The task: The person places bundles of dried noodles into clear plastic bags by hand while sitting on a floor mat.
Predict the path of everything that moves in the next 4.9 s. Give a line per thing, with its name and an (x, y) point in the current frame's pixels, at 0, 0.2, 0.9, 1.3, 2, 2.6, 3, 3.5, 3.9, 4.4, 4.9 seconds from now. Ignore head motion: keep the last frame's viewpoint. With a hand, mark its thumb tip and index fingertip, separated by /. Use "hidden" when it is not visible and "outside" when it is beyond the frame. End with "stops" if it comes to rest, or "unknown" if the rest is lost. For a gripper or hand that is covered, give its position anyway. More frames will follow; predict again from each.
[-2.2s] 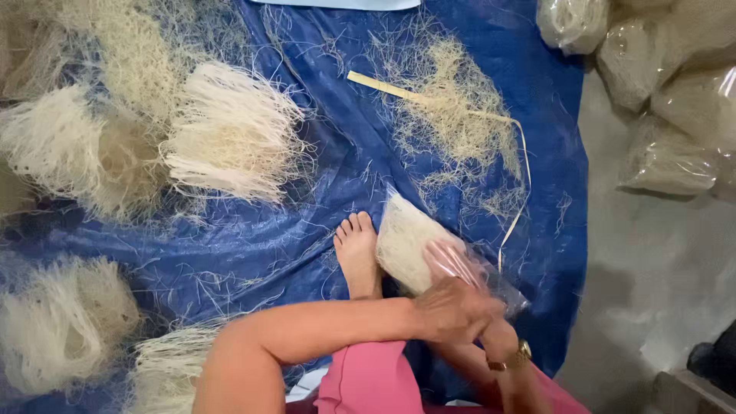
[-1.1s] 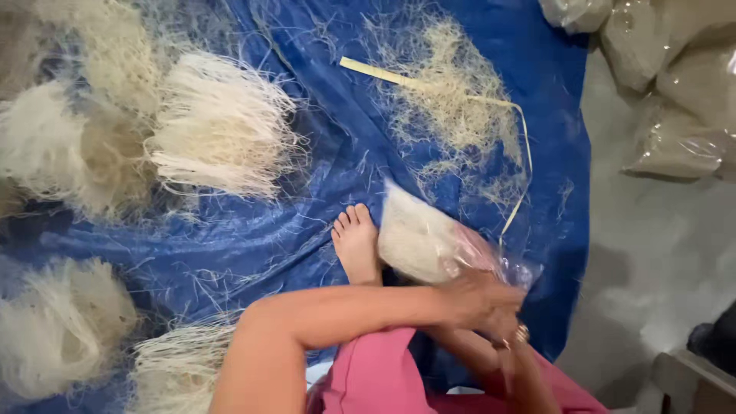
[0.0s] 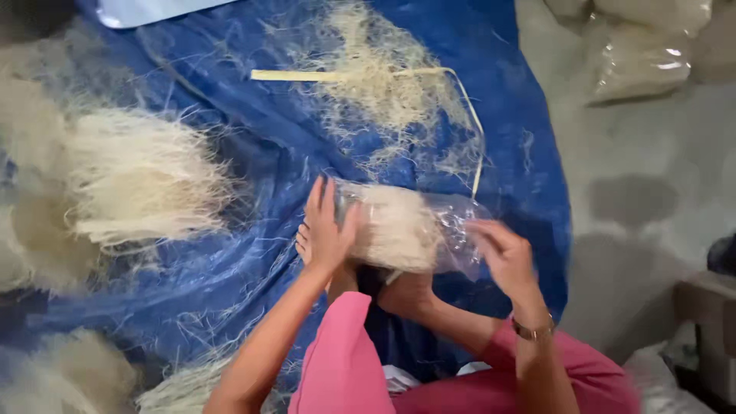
clear plastic bag of dried noodles: (397, 228) (404, 231) (377, 236) (341, 212) (334, 222) (334, 221) (330, 218) (333, 217) (334, 219) (334, 206) (332, 206)
small clump of loose noodle strands: hidden hidden hidden hidden hidden (412, 118) (408, 120) (408, 110) (455, 120) hidden hidden
left hand: (359, 215)/(335, 186) (403, 229)/(395, 195) (351, 224)/(355, 209) (356, 239)/(360, 223) (292, 229)/(293, 213) (289, 226)/(289, 212) (290, 226)/(289, 211) (298, 220)/(291, 202) (305, 207)/(304, 196) (303, 192)/(305, 184) (297, 189)/(301, 182)
right hand: (472, 240)/(468, 227) (469, 236)/(492, 218) (391, 288)/(381, 279) (355, 256)/(352, 247) (389, 169)/(395, 117) (383, 155)/(432, 101) (408, 138)/(412, 125) (400, 122)/(397, 108) (451, 144)/(468, 115) (314, 252)/(298, 243) (339, 219)/(329, 186)

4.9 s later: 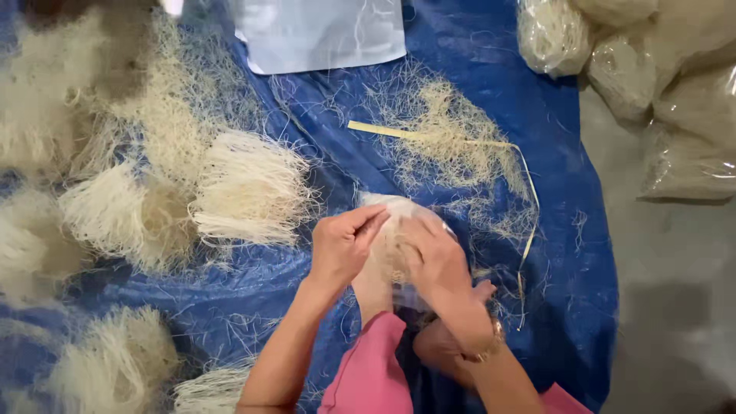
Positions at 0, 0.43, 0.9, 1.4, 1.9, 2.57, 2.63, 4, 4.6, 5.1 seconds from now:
left hand: (384, 221)/(388, 216) (381, 222)/(383, 219) (381, 226)/(384, 222) (378, 229)/(383, 225) (380, 230)/(384, 227) (386, 231)/(392, 226) (386, 229)/(390, 225) (370, 234)/(372, 225) (359, 233)/(360, 224) (367, 230)/(367, 222)
right hand: (400, 255)/(398, 224) (395, 248)/(399, 258) (399, 232)/(394, 243) (393, 241)/(393, 241) (399, 237)/(392, 228) (405, 241)/(403, 240) (404, 241)/(407, 245) (365, 267)/(349, 259) (471, 169)/(498, 153) (433, 187)/(476, 145)

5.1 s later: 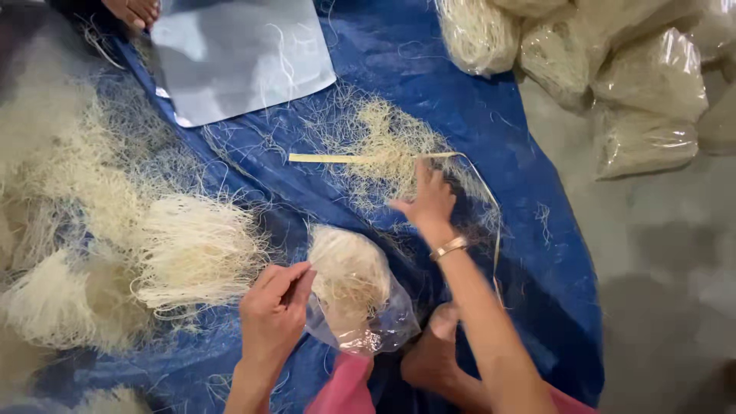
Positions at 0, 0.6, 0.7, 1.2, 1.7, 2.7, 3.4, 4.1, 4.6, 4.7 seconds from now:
clear plastic bag of dried noodles: (354, 285) (352, 283) (352, 283) (368, 286) (402, 317) (385, 294) stops
small clump of loose noodle strands: hidden (424, 197) (424, 197) (473, 201) hidden hidden hidden hidden hidden hidden
left hand: (313, 279)/(312, 270) (297, 299)/(317, 294) (307, 306)/(321, 288) (368, 331)/(385, 284) (379, 340)/(394, 293) (347, 311)/(368, 280) (351, 315)/(368, 280) (349, 314)/(363, 278) (350, 311)/(369, 284) (367, 314)/(371, 287)
right hand: (390, 206)/(425, 156) (423, 220)/(445, 177) (413, 233)/(432, 177) (482, 224)/(486, 206) (433, 349)/(421, 339) (407, 299)/(396, 294) (391, 308)/(392, 309) (378, 316)/(373, 309) (386, 298)/(382, 299) (380, 297)/(376, 297)

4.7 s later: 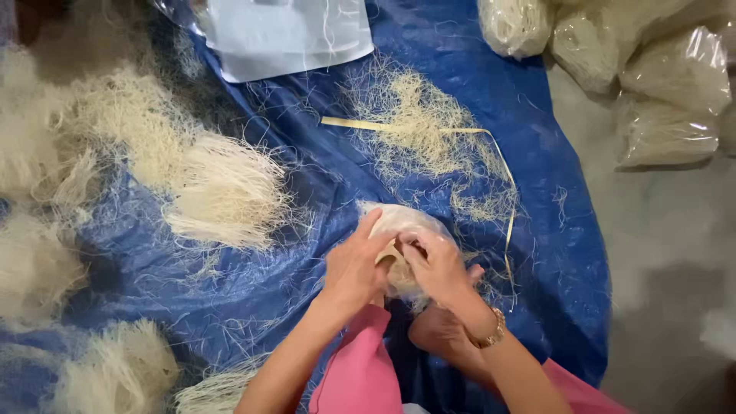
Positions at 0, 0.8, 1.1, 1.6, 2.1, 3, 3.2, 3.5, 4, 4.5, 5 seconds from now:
clear plastic bag of dried noodles: (407, 246) (404, 245) (406, 243) (411, 253) (444, 295) (443, 274) (445, 274) (437, 268) (447, 268) (435, 260) (436, 261)
left hand: (389, 263)/(395, 240) (365, 268)/(381, 221) (372, 263)/(399, 237) (393, 222)/(397, 223) (409, 255)/(439, 241) (413, 267)/(414, 265) (420, 285)/(424, 285) (414, 315)/(405, 233) (417, 266)/(432, 264) (411, 262)/(411, 247) (438, 256)/(444, 250)
right hand: (404, 248)/(400, 247) (408, 290)/(383, 276) (392, 242)/(398, 237) (450, 287)/(441, 282) (505, 308)/(533, 273) (423, 268)/(413, 280) (426, 273)/(422, 283) (392, 279)/(408, 269) (504, 315)/(516, 283) (469, 261)/(464, 264) (482, 247)/(471, 250)

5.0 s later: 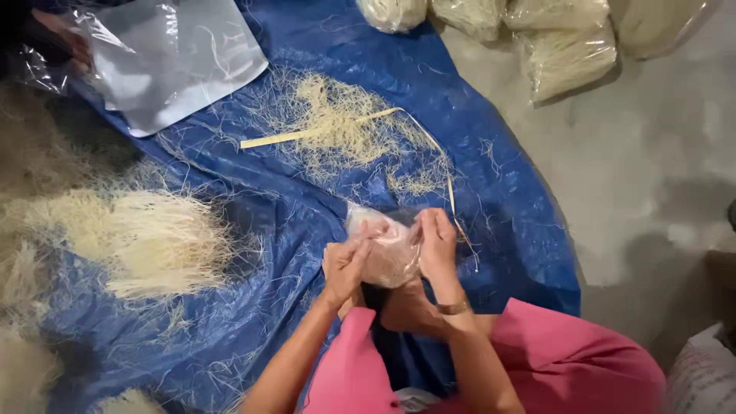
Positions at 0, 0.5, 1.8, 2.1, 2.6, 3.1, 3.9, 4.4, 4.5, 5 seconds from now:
clear plastic bag of dried noodles: (384, 246) (393, 247) (402, 246) (388, 234) (376, 243) (375, 241) (390, 240) (388, 243) (390, 241) (381, 239)
left hand: (380, 241)/(386, 233) (379, 228)/(387, 238) (375, 210)/(384, 229) (384, 222)/(391, 236) (386, 257)/(351, 207) (385, 249)/(369, 213) (384, 231)/(394, 213) (374, 220)/(388, 235) (372, 217)/(386, 233) (392, 229)/(387, 237)
right hand: (426, 218)/(417, 225) (435, 233)/(441, 215) (429, 244)/(431, 207) (409, 233)/(401, 214) (391, 235)/(386, 216) (386, 240)/(379, 231) (426, 222)/(405, 223) (432, 221)/(413, 221) (426, 231)/(415, 217) (425, 208)/(405, 215)

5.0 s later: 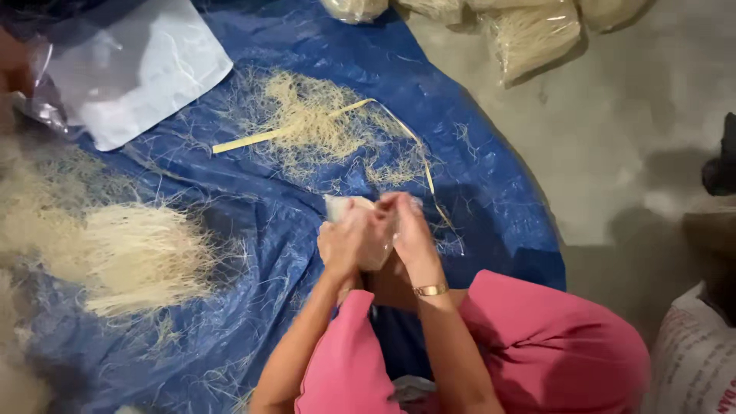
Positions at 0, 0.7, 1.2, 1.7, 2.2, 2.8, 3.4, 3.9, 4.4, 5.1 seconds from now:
clear plastic bag of dried noodles: (363, 230) (365, 230) (371, 229) (362, 224) (361, 225) (361, 227) (362, 224) (362, 223) (364, 221) (361, 210)
left hand: (373, 220)/(369, 228) (372, 226)/(379, 230) (373, 224)/(379, 235) (383, 224)/(387, 231) (383, 213)/(374, 237) (381, 238)/(384, 226) (376, 240)/(379, 230) (372, 225)/(382, 218) (369, 220)/(369, 218) (353, 232)/(347, 234)
right hand: (404, 195)/(385, 204) (393, 203)/(383, 210) (404, 188)/(397, 218) (373, 212)/(373, 209) (395, 220)/(379, 192) (377, 245)/(391, 249) (382, 230)/(384, 213) (383, 225)/(387, 213) (376, 206)/(371, 208) (381, 182)/(379, 185)

